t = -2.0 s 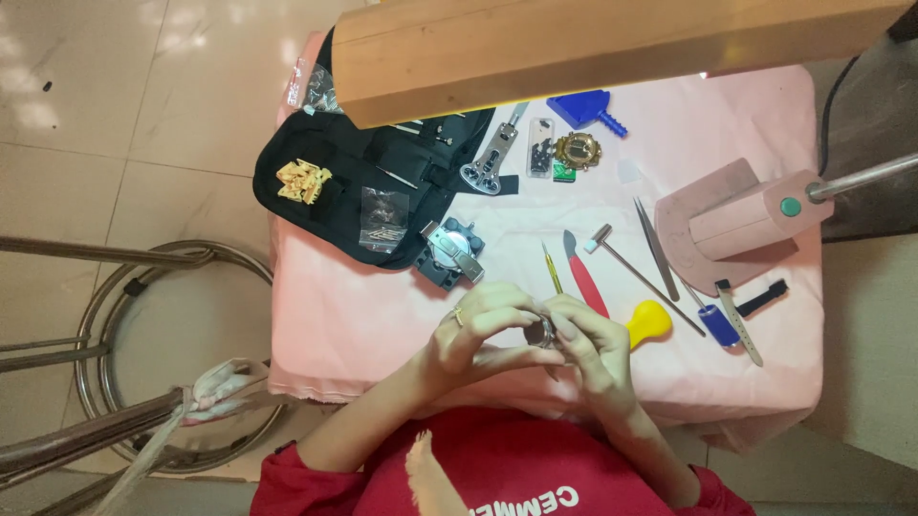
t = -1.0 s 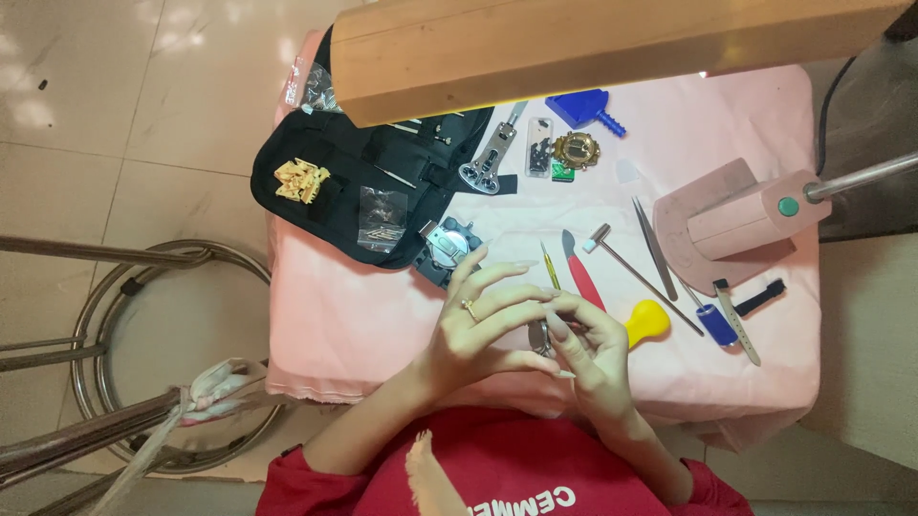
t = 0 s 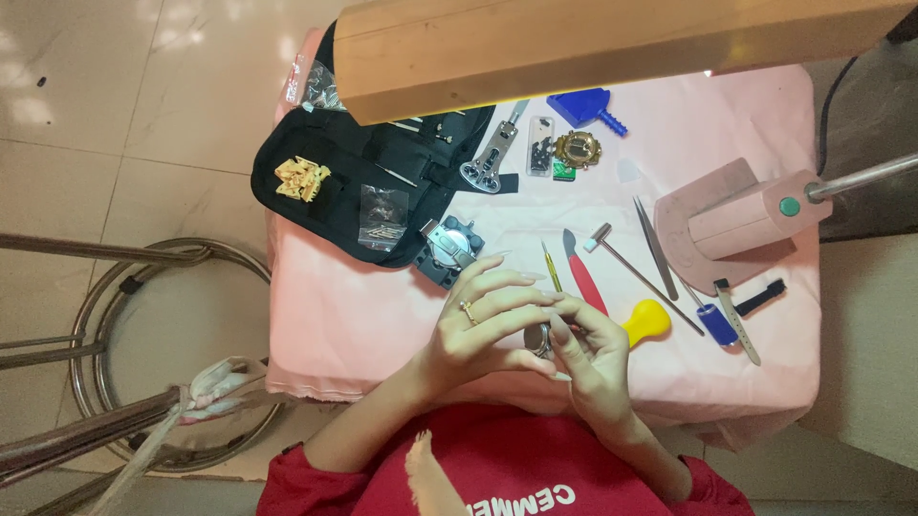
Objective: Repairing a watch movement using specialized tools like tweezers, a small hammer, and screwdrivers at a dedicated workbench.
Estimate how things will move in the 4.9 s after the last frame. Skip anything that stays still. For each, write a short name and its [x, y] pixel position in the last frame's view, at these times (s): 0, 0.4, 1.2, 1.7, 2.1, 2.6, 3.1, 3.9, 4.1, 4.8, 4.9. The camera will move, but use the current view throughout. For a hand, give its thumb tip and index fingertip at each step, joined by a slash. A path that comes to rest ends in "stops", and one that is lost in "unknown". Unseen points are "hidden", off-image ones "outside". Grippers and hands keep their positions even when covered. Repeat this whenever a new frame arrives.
small silver watch case: [539, 338] [510, 304] [510, 282] [508, 285] [510, 287] [512, 284] [506, 276] stops
red-handled case knife: [582, 275] [582, 275] [582, 275] [582, 275] [582, 275] [582, 275] [584, 281] [541, 300] [541, 307] [537, 302] [535, 301]
thin metal screwdriver: hidden [576, 296] [526, 297] [560, 331] [556, 336] [596, 305] [615, 250] [636, 269] stops
left hand: [558, 371]/[547, 308] [537, 326]/[526, 284] [515, 245]/[524, 238] [509, 254]/[504, 242] [506, 258]/[504, 247] [512, 248]/[523, 241] [495, 253]/[521, 262] [487, 251]/[494, 265] [485, 254]/[489, 264] [492, 255]/[506, 271] [488, 252]/[507, 272]
right hand: [553, 322]/[540, 322] [596, 297]/[591, 286] [540, 307]/[521, 305] [534, 299]/[515, 304] [529, 304]/[517, 311] [574, 284]/[571, 290] [582, 290]/[587, 256] [543, 319]/[548, 274] [532, 316]/[538, 275] [531, 309]/[532, 271] [530, 307]/[530, 272]

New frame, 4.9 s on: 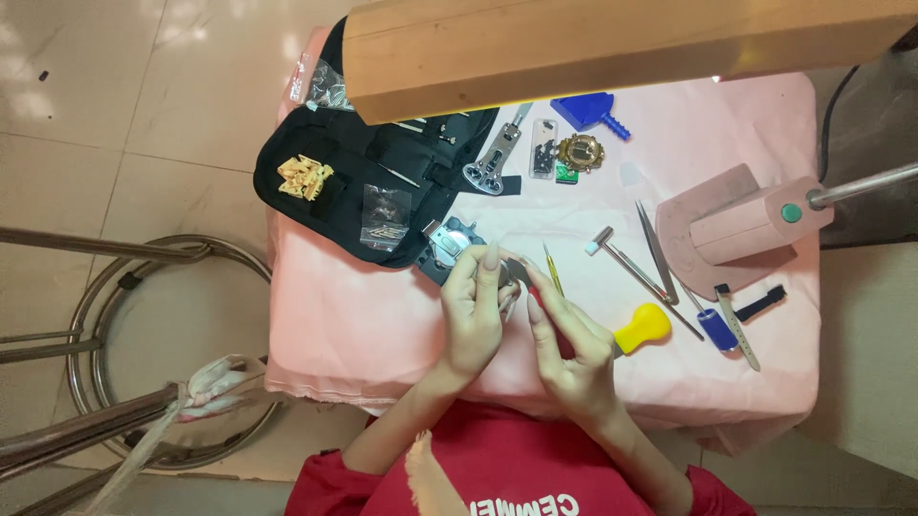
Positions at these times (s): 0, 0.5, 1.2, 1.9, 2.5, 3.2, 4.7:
small silver watch case: [505, 277] [501, 283] [507, 295] [507, 294] [509, 296] [511, 290] [501, 290]
red-handled case knife: [541, 302] [522, 292] [536, 302] [567, 294] [568, 290] [533, 319] [524, 306]
left hand: [492, 253]/[511, 273] [488, 263]/[486, 247] [490, 271]/[491, 251] [527, 281]/[520, 250] [496, 264]/[517, 306] [498, 262]/[502, 299] [488, 272]/[497, 253]
right hand: [534, 309]/[534, 273] [524, 307]/[516, 271] [536, 312]/[525, 278] [539, 290]/[541, 290] [565, 295]/[542, 276] [523, 324]/[529, 281] [521, 314]/[509, 280]

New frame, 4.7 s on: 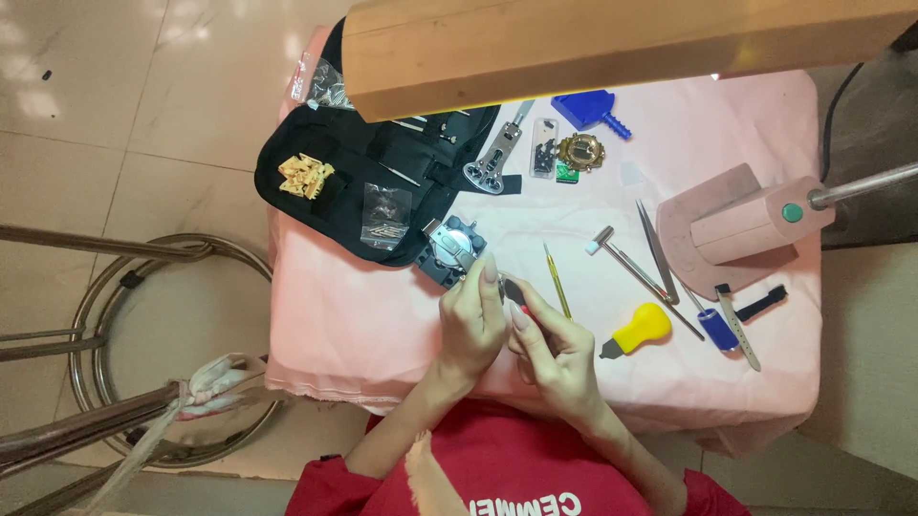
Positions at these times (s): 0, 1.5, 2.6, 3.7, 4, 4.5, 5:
red-handled case knife: [522, 305] [512, 298] [514, 293] [514, 301] [511, 307] [548, 315] [521, 306]
left hand: [487, 272]/[496, 253] [479, 266]/[493, 278] [497, 269]/[498, 277] [504, 275]/[505, 295] [477, 267]/[499, 309] [486, 254]/[500, 306] [501, 276]/[518, 296]
right hand: [520, 314]/[509, 280] [529, 309]/[500, 277] [526, 302]/[500, 270] [528, 308]/[501, 327] [525, 315]/[496, 331] [533, 314]/[525, 272] [541, 320]/[515, 296]

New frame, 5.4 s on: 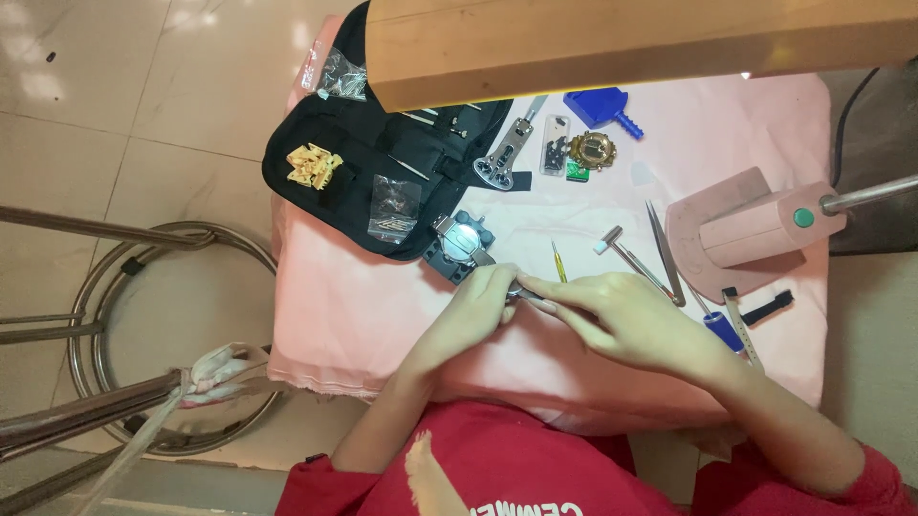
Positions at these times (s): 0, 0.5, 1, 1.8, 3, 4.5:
red-handled case knife: [532, 297] [534, 300] [562, 305] [557, 305] [559, 301] [526, 286]
left hand: [511, 270]/[524, 297] [510, 274]/[519, 299] [515, 252]/[540, 283] [506, 248]/[532, 303] [511, 247]/[528, 302] [499, 256]/[518, 294]
right hand: [553, 305]/[515, 281] [552, 309]/[522, 294] [560, 313]/[547, 306] [551, 309]/[537, 294] [565, 309]/[557, 307] [535, 300]/[503, 262]

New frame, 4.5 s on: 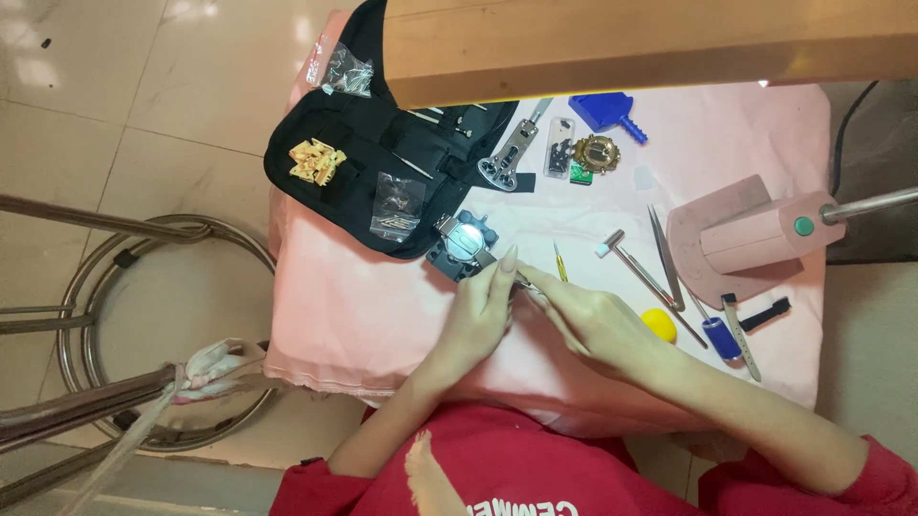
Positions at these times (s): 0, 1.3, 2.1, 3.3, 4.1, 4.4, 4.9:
small silver watch case: [515, 287] hidden [481, 284] hidden hidden hidden hidden
red-handled case knife: [531, 288] [507, 304] [512, 308] hidden hidden hidden hidden
left hand: [504, 257]/[521, 296] [491, 263]/[485, 296] [456, 253]/[483, 296] [465, 255]/[488, 278] [476, 257]/[483, 294] [478, 258]/[483, 289] [495, 264]/[492, 276]
right hand: [540, 302]/[508, 264] [505, 312]/[492, 275] [512, 310]/[491, 265] [499, 313]/[474, 283] [497, 310]/[477, 282] [505, 307]/[487, 274] [514, 305]/[498, 275]

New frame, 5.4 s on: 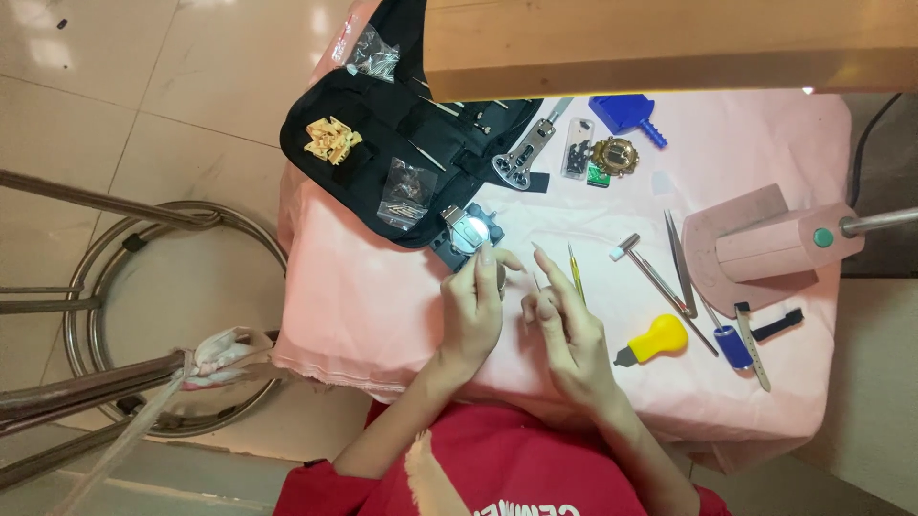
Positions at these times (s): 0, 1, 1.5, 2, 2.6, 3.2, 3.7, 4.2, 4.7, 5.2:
small silver watch case: [501, 278] [514, 286] [511, 287] hidden hidden [522, 272] [522, 282] [520, 285] [522, 284] hidden
left hand: [482, 251]/[516, 271] [505, 257]/[539, 246] [506, 258]/[539, 248] [484, 259]/[519, 269] [495, 261]/[516, 256] [503, 255]/[539, 248] [513, 263]/[541, 257] [513, 258]/[538, 259] [513, 260]/[533, 263] [511, 263]/[529, 256]
right hand: [551, 300]/[541, 251] [535, 303]/[519, 262] [532, 304]/[514, 265] [516, 302]/[500, 279] [518, 294]/[499, 278] [565, 284]/[550, 238] [535, 301]/[522, 261] [546, 294]/[522, 264] [541, 290]/[525, 264] [531, 295]/[518, 266]

